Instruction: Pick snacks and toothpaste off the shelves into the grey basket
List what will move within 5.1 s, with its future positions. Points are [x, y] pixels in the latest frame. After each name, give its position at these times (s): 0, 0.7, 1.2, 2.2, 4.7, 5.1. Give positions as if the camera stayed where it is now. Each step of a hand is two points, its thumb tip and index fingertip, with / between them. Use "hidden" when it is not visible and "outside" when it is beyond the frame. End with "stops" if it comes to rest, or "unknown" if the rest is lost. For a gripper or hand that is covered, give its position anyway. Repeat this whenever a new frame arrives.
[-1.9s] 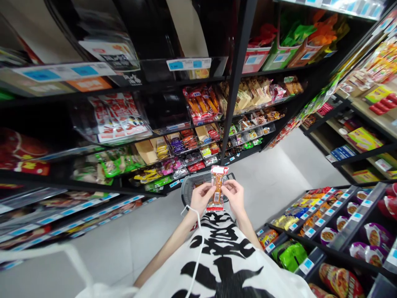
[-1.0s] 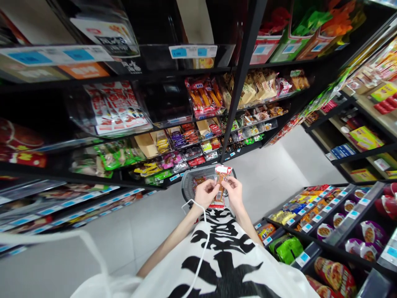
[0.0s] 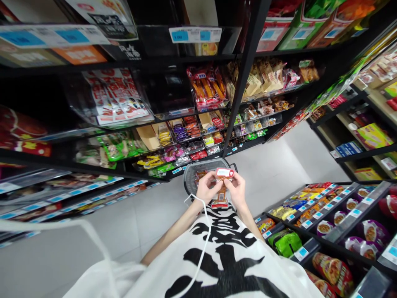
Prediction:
orange snack packet with red and white ends: [222, 190] [223, 192] [224, 193] [228, 170] hidden hidden
left hand: [223, 182]/[221, 178] [222, 180]/[222, 179] [223, 180]/[222, 179] [225, 178]/[227, 172] [204, 190]/[206, 190] [196, 197]/[195, 194]
right hand: [224, 178]/[223, 174] [225, 178]/[223, 177] [225, 179]/[224, 177] [231, 172]/[232, 170] [220, 184]/[221, 182] [211, 187]/[213, 181]

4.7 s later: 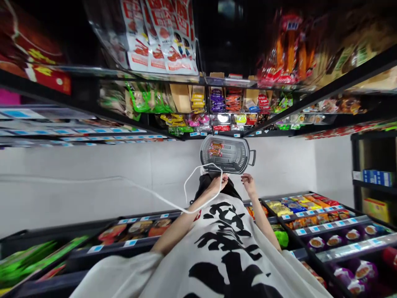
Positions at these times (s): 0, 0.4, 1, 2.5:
left hand: [227, 180]/[228, 179] [212, 175]/[211, 171] [205, 158]/[198, 152] [203, 159]/[198, 151]
right hand: [243, 177]/[243, 175] [228, 170]/[231, 165] [220, 160]/[222, 154] [217, 155]/[216, 154]

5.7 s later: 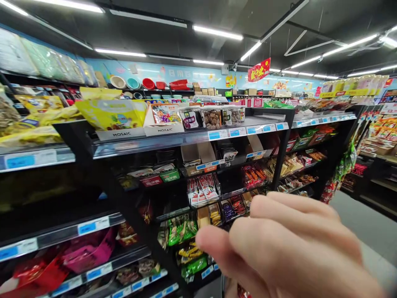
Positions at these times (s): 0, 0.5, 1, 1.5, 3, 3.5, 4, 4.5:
orange snack packet with red and white ends: hidden [238, 256] [250, 276] [254, 288] [252, 280] stops

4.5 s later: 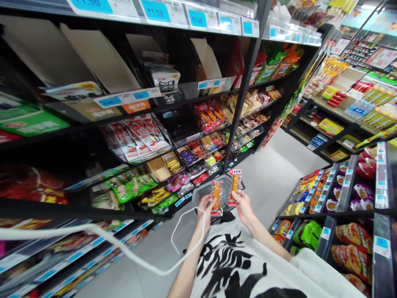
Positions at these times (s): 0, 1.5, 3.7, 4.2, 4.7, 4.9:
orange snack packet with red and white ends: [216, 197] [212, 201] [202, 182] [203, 181] [215, 184] [222, 186]
orange snack packet with red and white ends: [234, 187] [234, 188] [210, 108] hidden hidden hidden
left hand: [215, 198]/[212, 195] [214, 202]/[208, 202] [201, 179]/[200, 180] [203, 183]/[198, 177] [218, 190]/[212, 183] [223, 195]/[215, 187]
right hand: [232, 192]/[233, 193] [237, 192]/[235, 194] [208, 100]/[210, 99] [214, 122]/[213, 121] [218, 192]/[219, 194] [225, 192]/[227, 194]

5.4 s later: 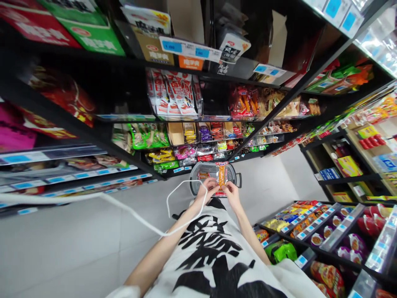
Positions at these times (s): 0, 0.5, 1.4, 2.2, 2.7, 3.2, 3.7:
orange snack packet with red and white ends: [221, 177] [222, 178] [223, 181] [222, 180] [219, 184] [222, 182] [222, 186]

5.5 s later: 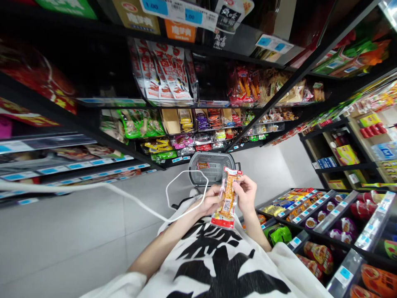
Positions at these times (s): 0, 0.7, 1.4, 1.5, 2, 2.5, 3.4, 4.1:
orange snack packet with red and white ends: [228, 197] [228, 197] [225, 200] [225, 201] [225, 203] [214, 183] [209, 166] [262, 105]
left hand: [225, 198]/[226, 193] [225, 201]/[229, 203] [222, 205]/[227, 205] [222, 205]/[227, 205] [222, 205]/[228, 202] [214, 183]/[211, 179] [213, 166]/[211, 166] [216, 171]/[215, 170]
right hand: [232, 182]/[235, 186] [230, 188]/[235, 194] [228, 191]/[232, 197] [228, 191]/[231, 198] [228, 192]/[226, 192] [223, 180]/[219, 176] [223, 166]/[220, 168] [262, 114]/[266, 114]

